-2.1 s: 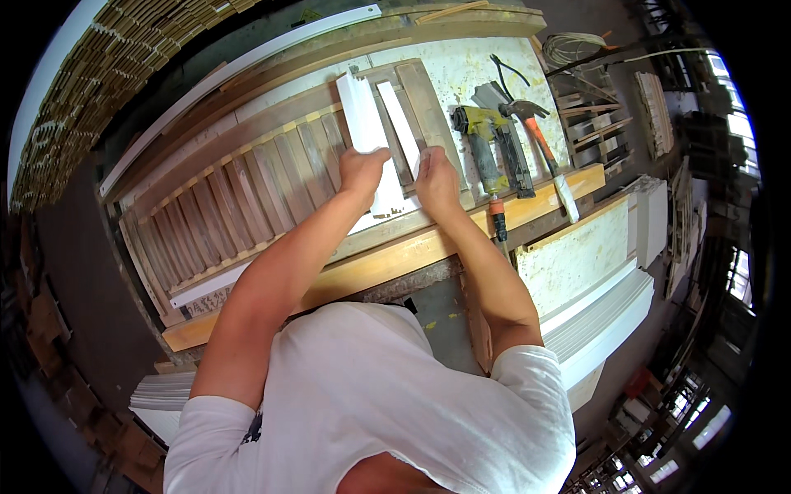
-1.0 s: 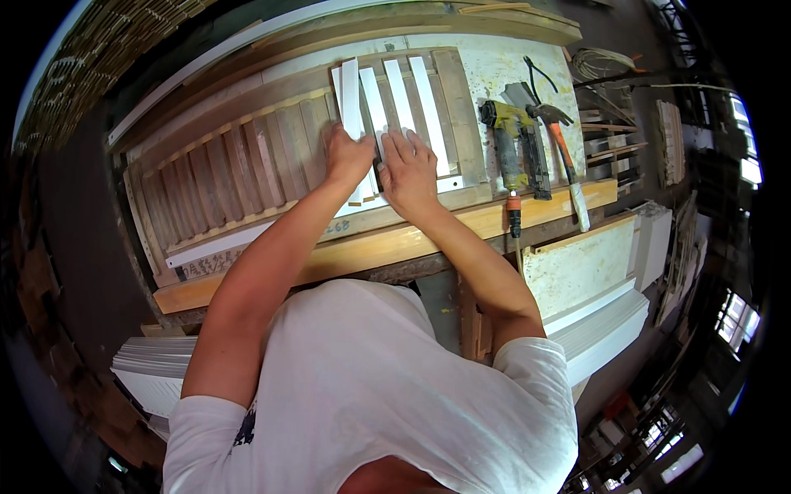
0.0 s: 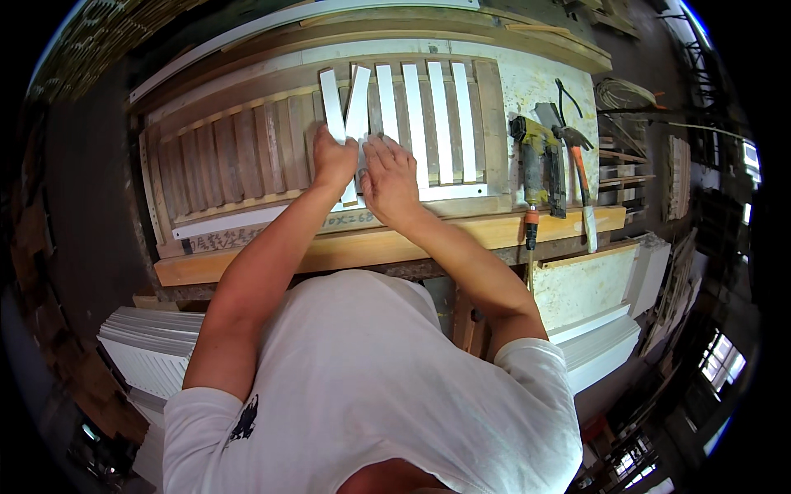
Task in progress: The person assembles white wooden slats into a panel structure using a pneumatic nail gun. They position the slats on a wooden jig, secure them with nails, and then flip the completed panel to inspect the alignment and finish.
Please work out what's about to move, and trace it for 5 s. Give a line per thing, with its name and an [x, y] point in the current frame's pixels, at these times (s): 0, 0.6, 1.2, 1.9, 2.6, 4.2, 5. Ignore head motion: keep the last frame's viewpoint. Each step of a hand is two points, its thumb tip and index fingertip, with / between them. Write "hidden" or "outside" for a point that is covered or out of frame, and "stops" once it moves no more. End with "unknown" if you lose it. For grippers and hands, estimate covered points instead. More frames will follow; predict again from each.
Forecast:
bundle of white slats: [336, 131] [304, 133] stops
bundle of white slats: hidden hidden hidden outside outside [247, 146] [251, 140]
white slat: hidden hidden hidden hidden hidden [292, 159] [267, 145]
left hand: [351, 138]/[331, 127] [315, 144]/[290, 116] [318, 146]/[305, 120] outside outside [258, 156]/[249, 149] [256, 151]/[240, 139]
right hand: [367, 176]/[366, 145] [336, 182]/[335, 146] [352, 162]/[353, 132] unknown

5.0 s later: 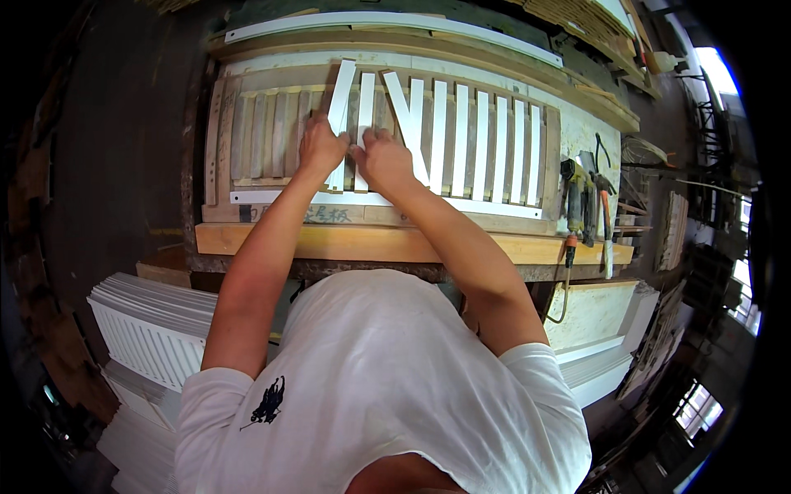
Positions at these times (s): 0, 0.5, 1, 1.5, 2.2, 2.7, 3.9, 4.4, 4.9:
bundle of white slats: [337, 123] [334, 116] [316, 120] [291, 122] [292, 120] [266, 126] [245, 132] stops
white slat: [407, 127] [389, 128] [378, 119] stops
left hand: [343, 135]/[326, 119] [338, 128]/[324, 117] [322, 139]/[301, 122] [296, 140]/[279, 127] [298, 140]/[286, 129] [275, 139]/[260, 128] [253, 155]/[247, 138] [273, 153]/[251, 128] [231, 86]/[201, 83]
right hand: [364, 151]/[373, 125] [382, 150]/[392, 127] [338, 186]/[350, 146] [307, 195]/[312, 153] [309, 195]/[310, 159] [305, 187]/[306, 154] [281, 201]/[281, 158] [279, 203]/[282, 161] [515, 67]/[531, 64]

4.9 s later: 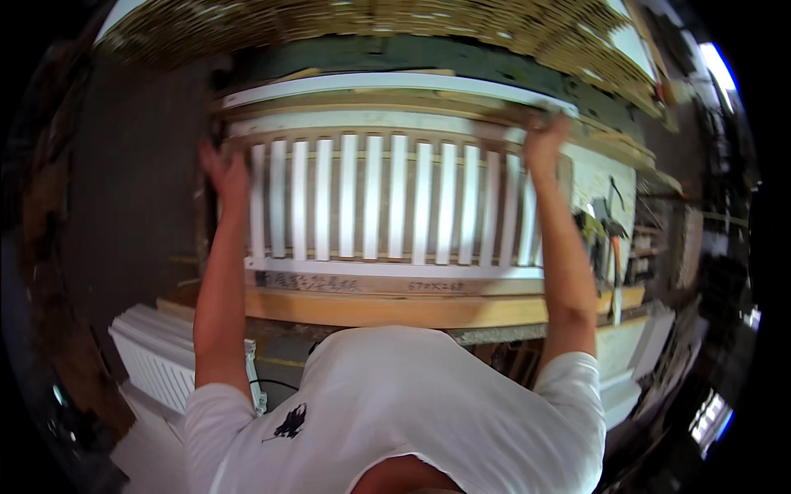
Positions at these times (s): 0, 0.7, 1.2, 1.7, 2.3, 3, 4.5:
yellow-green pneumatic nail gun: [592, 245] hidden hidden hidden hidden hidden [573, 197]
long white rail with end holes: [402, 80] [405, 122] [401, 131] [390, 134] [409, 135] stops
left hand: [240, 147]/[210, 142] [243, 139]/[246, 124] [250, 140]/[251, 130] [261, 144]/[251, 131] [424, 217]/[416, 175] [419, 216]/[408, 173] [553, 207]/[548, 197]
right hand: [526, 119]/[543, 115] [562, 147]/[561, 139] [552, 152]/[549, 145] [534, 165]/[554, 154] [510, 190]/[539, 177] [510, 196]/[536, 181] [567, 184]/[569, 194]

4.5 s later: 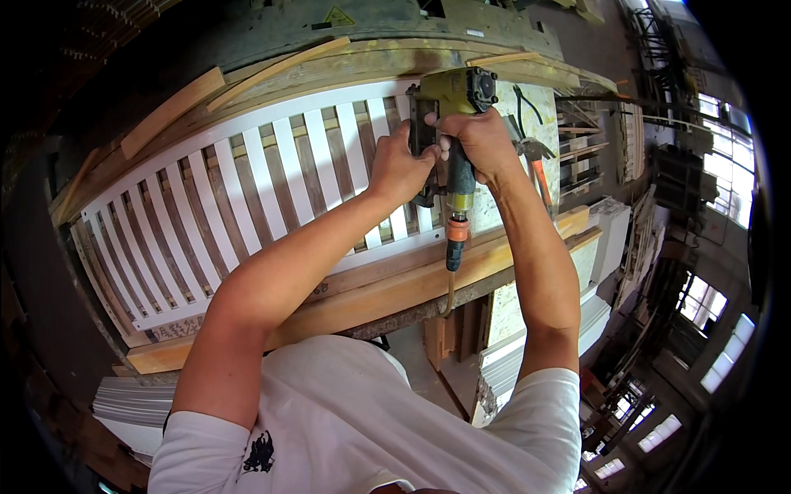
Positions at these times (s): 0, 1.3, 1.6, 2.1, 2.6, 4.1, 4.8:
yellow-green pneumatic nail gun: [450, 133] [420, 132] [398, 136] [386, 136] [365, 140] [303, 152] [269, 160]
left hand: [432, 149]/[423, 137] [408, 152]/[402, 139] [387, 156]/[380, 143] [376, 159]/[369, 138] [360, 162]/[352, 145] [302, 171]/[297, 157] [275, 180]/[271, 165]
right hand: [435, 119]/[441, 131] [403, 126]/[402, 133] [381, 133]/[377, 131] [364, 135]/[362, 134] [337, 138]/[341, 143] [277, 159]/[276, 153] [238, 171]/[241, 174]

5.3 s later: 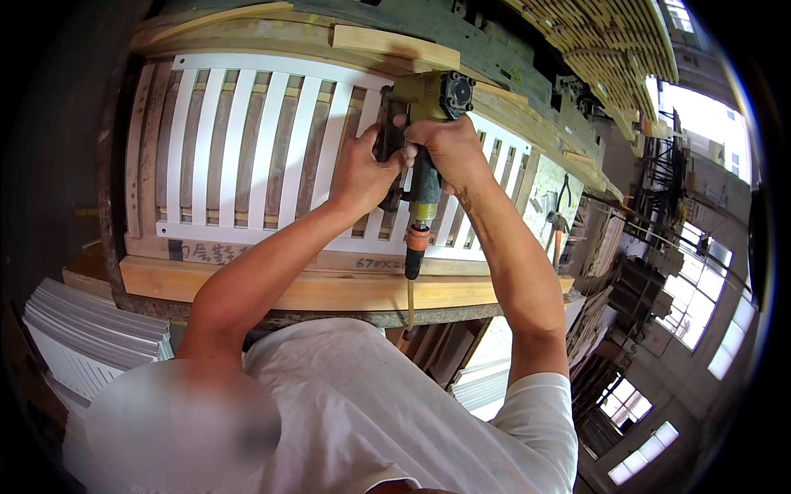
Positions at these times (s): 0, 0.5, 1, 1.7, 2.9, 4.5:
yellow-green pneumatic nail gun: [423, 133] [417, 131] [420, 132] [395, 122] [361, 108] [294, 88]
left hand: [402, 153]/[403, 136] [403, 148]/[399, 134] [403, 149]/[398, 137] [384, 140]/[376, 127] [354, 131]/[349, 115] [296, 112]/[286, 99]
right hand: [408, 128]/[404, 129] [403, 126]/[400, 124] [401, 125]/[400, 124] [376, 118]/[373, 113] [338, 104]/[340, 109] [262, 87]/[269, 96]

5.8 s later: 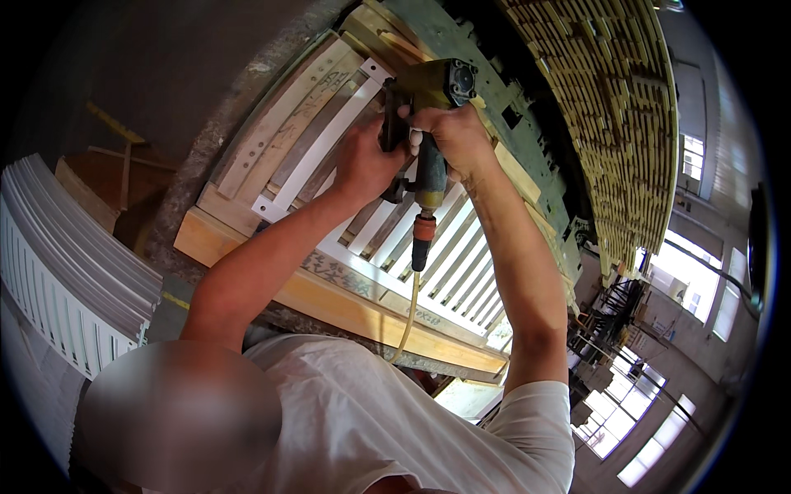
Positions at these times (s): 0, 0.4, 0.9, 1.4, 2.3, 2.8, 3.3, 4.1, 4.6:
yellow-green pneumatic nail gun: [426, 123] [420, 119] [438, 165] [474, 282] [483, 316] [477, 366] [469, 385] [488, 361] [492, 358]
strip of nails: hidden hidden hidden hidden [522, 306] [522, 306] [511, 291] [512, 353] [510, 348]
left hand: [410, 143]/[402, 125] [407, 142]/[398, 120] [420, 180]/[414, 161] [445, 312]/[453, 250] [460, 342]/[487, 295] [511, 314]/[515, 308] [507, 282]/[506, 277] [509, 356]/[512, 350] [508, 349]/[512, 342]
right hand: [410, 120]/[405, 116] [401, 112]/[402, 122] [435, 153]/[431, 161] [490, 280]/[477, 255] [489, 317]/[487, 300] [482, 375]/[487, 362] [472, 394]/[477, 380] [493, 369]/[497, 361] [498, 366]/[503, 354]

